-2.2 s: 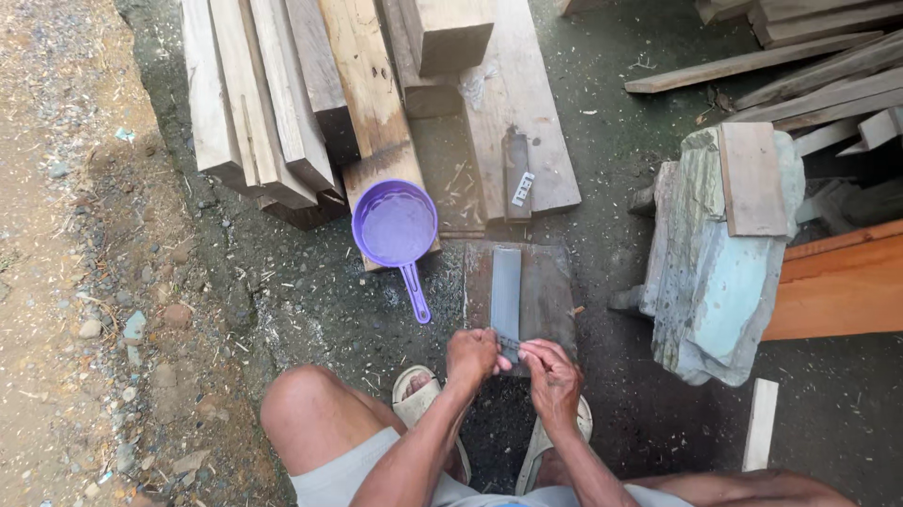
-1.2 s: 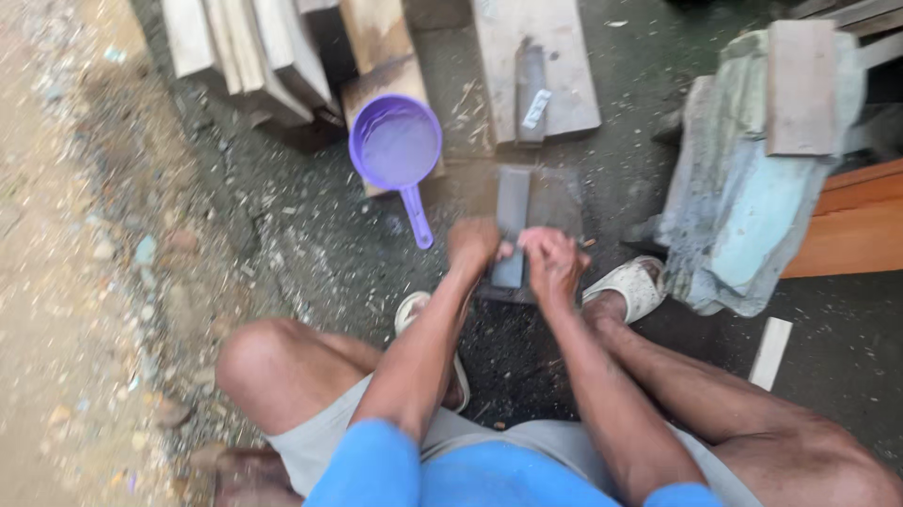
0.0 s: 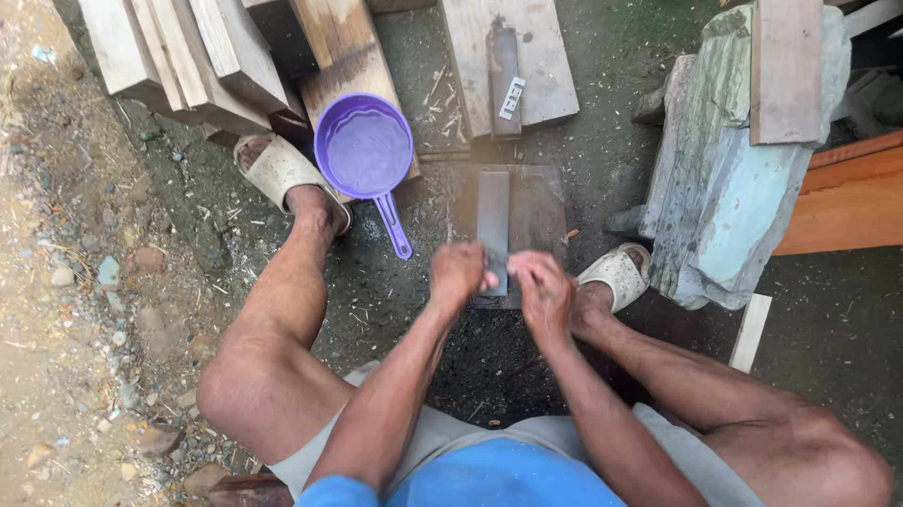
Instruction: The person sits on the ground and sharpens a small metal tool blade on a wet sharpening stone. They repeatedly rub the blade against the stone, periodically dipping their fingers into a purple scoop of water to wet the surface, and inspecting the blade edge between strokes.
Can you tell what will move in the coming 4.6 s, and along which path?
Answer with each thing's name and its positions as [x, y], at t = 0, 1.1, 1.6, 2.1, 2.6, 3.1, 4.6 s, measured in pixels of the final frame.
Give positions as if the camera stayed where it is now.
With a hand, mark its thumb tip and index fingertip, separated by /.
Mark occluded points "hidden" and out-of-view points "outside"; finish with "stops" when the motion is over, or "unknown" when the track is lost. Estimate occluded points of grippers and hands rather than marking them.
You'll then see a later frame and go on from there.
small slotted metal blade: [499, 266] [506, 227] [499, 195] [492, 176] [507, 208] [508, 255] [493, 272]
left hand: [483, 238]/[480, 251] [489, 229]/[486, 245] [484, 214]/[487, 230] [479, 207]/[484, 223] [491, 218]/[495, 237] [491, 231]/[498, 253] [475, 246]/[477, 265]
right hand: [516, 246]/[509, 246] [523, 242]/[517, 241] [518, 224]/[513, 219] [510, 205]/[506, 206] [532, 220]/[525, 224] [527, 246]/[521, 246] [513, 253]/[507, 251]

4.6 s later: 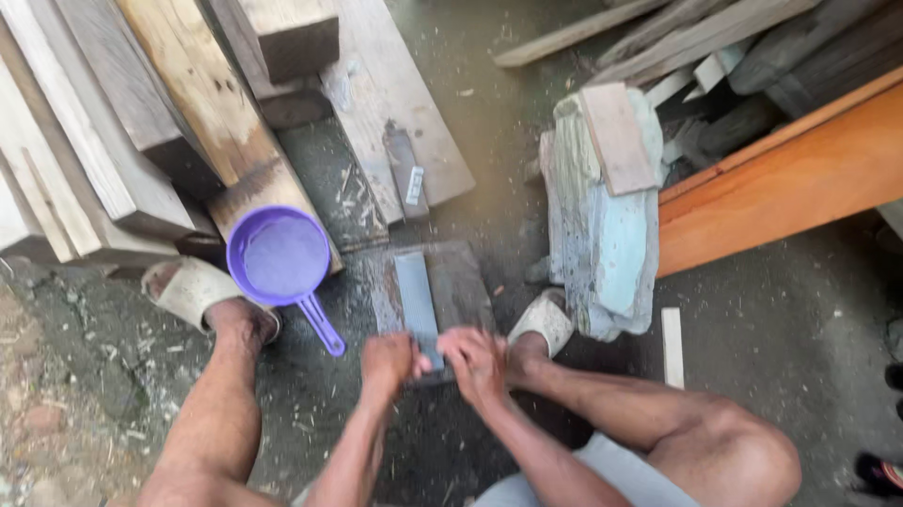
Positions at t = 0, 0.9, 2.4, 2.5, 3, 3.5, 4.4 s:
small slotted metal blade: [430, 348] [425, 354] [491, 313] [499, 320] [477, 326] [437, 290] [469, 347]
left hand: [409, 325]/[415, 343] [406, 332]/[418, 350] [297, 237]/[292, 224] [297, 236]/[292, 230] [301, 229]/[297, 229] [345, 250]/[347, 245] [461, 336]/[468, 318]
right hand: [443, 327]/[439, 326] [436, 334]/[432, 334] [493, 319]/[477, 319] [502, 328]/[488, 329] [471, 342]/[467, 333] [425, 324]/[432, 289] [481, 331]/[459, 342]

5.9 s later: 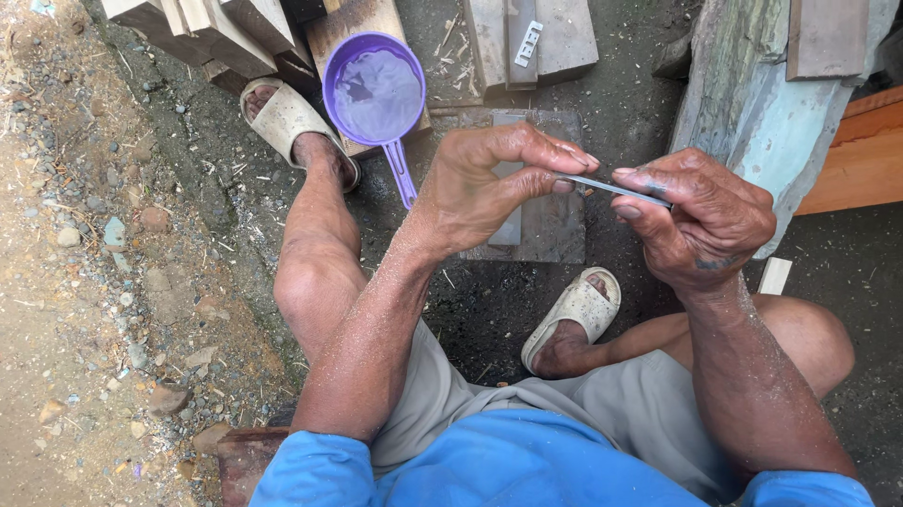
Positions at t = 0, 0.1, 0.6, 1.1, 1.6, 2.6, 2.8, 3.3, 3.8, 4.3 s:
small slotted metal blade: [615, 190] [616, 189] [614, 184] [589, 145] [569, 131] [393, 74] [462, 95] [522, 221] [510, 219] [511, 212]
left hand: [565, 185]/[578, 167] [567, 185]/[579, 164] [575, 175]/[559, 172] [551, 132]/[573, 141] [539, 128]/[565, 144] [460, 205]/[455, 195] [482, 158]/[476, 159] [495, 211]/[513, 223] [498, 223]/[482, 212] [499, 216]/[488, 219]
right hand: [618, 200]/[633, 175] [617, 200]/[634, 176] [602, 196]/[622, 176] [616, 181]/[600, 158] [592, 150]/[580, 142] [403, 63]/[396, 65] [482, 84]/[473, 79] [536, 226]/[546, 215] [527, 226]/[526, 217] [526, 206]/[522, 204]

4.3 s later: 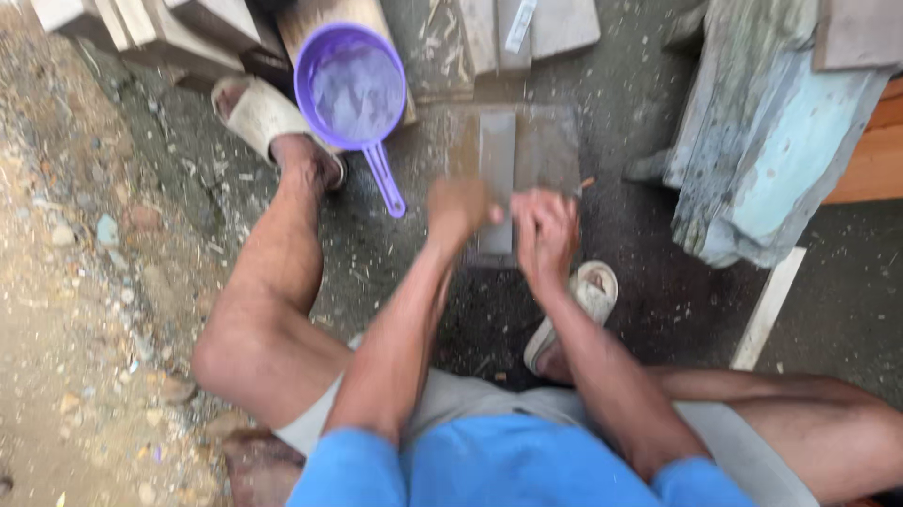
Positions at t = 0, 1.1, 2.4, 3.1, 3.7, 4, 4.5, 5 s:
small slotted metal blade: [505, 206] [501, 165] [497, 136] [498, 223] [506, 145] [508, 231] [498, 205] [500, 186]
left hand: [493, 207]/[482, 210] [491, 176]/[482, 176] [484, 147]/[485, 173] [484, 186]/[479, 195] [488, 160]/[481, 165] [495, 203]/[487, 209] [488, 185]/[481, 195] [483, 165]/[484, 189]
right hand: [519, 203]/[515, 200] [513, 179]/[509, 179] [516, 170]/[511, 166] [515, 214]/[510, 210] [524, 176]/[519, 173] [521, 223]/[518, 216] [516, 205]/[511, 203] [519, 195]/[512, 192]

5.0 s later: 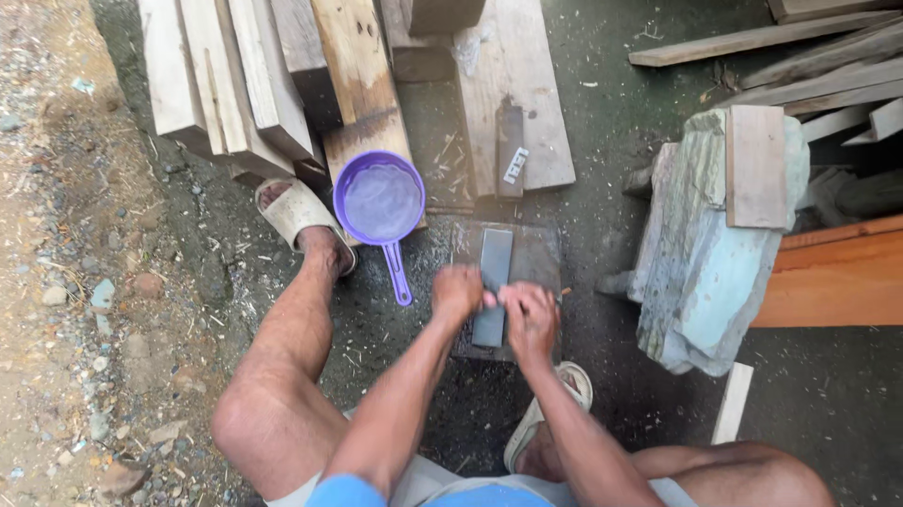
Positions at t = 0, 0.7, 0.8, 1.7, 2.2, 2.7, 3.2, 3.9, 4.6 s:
small slotted metal blade: [494, 290] [496, 305] [496, 339] [495, 328] [494, 321] [497, 296] [493, 262] [497, 325] [491, 242]
left hand: [480, 271]/[479, 291] [480, 277]/[483, 300] [476, 300]/[481, 318] [474, 283]/[479, 301] [481, 279]/[480, 294] [485, 273]/[480, 290] [480, 264]/[480, 281] [480, 280]/[482, 301] [480, 250]/[480, 271]
right hand: [510, 300]/[505, 296] [513, 306]/[507, 303] [511, 322]/[505, 318] [510, 313]/[506, 309] [506, 309]/[504, 304] [511, 296]/[508, 292] [507, 282]/[504, 281] [509, 309]/[505, 304] [504, 275]/[503, 269]

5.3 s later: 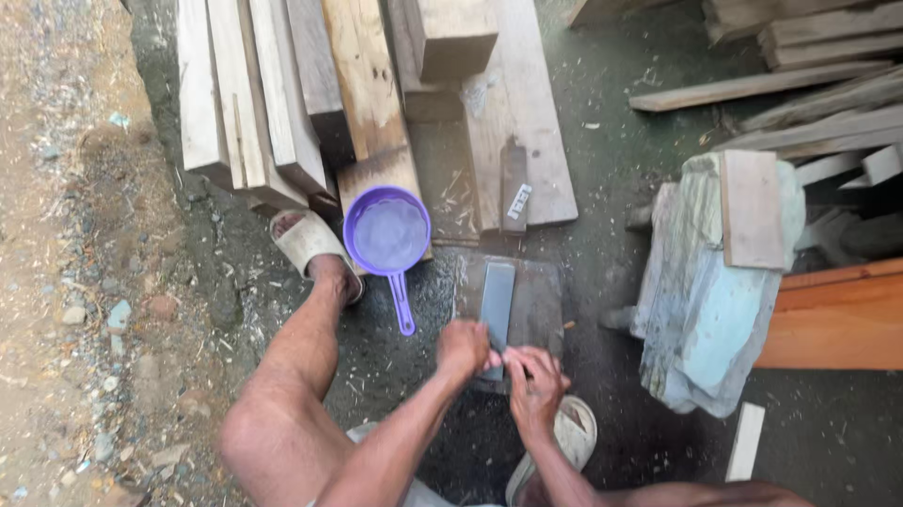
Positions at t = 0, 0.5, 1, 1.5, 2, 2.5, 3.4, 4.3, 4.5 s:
small slotted metal blade: [499, 348] [498, 323] [496, 286] [538, 314] [548, 343] [549, 341] [541, 408] [404, 222] [412, 231]
left hand: [485, 310]/[487, 332] [484, 317]/[482, 336] [496, 275]/[502, 299] [531, 301]/[529, 281] [542, 347]/[553, 309] [541, 339]/[548, 310] [549, 388]/[554, 405] [399, 320]/[418, 308] [377, 314]/[398, 307]
right hand: [507, 339]/[507, 332] [514, 330]/[510, 325] [506, 294]/[503, 291] [555, 323]/[544, 335] [570, 360]/[550, 360] [570, 368]/[557, 363] [541, 428]/[536, 414] [404, 234]/[411, 225] [407, 237]/[417, 225]

